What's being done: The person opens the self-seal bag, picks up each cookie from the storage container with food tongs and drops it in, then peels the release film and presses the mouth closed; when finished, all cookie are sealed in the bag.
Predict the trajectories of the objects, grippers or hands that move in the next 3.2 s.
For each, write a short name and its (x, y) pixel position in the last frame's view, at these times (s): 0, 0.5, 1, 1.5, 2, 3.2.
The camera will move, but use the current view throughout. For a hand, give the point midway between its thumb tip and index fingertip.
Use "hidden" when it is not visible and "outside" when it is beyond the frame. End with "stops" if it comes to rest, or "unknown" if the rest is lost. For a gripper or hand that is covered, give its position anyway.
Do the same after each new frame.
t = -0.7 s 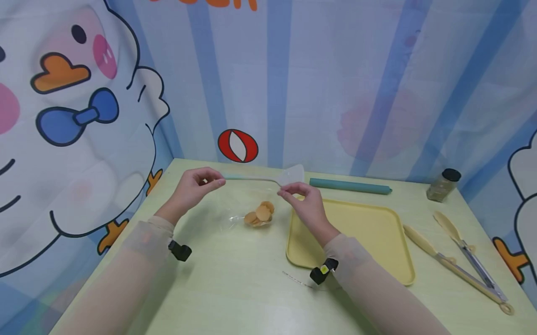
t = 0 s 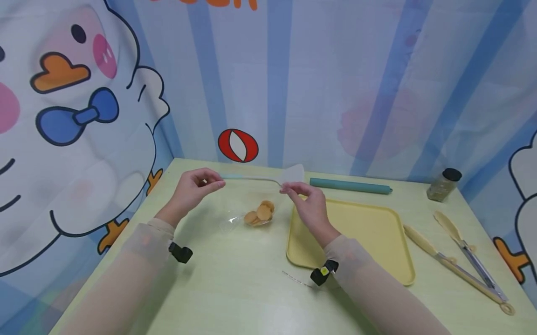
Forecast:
left hand: (226, 181) (224, 181) (225, 185) (225, 185) (230, 190) (244, 193)
right hand: (282, 186) (282, 186) (286, 189) (288, 191) (282, 193) (268, 195)

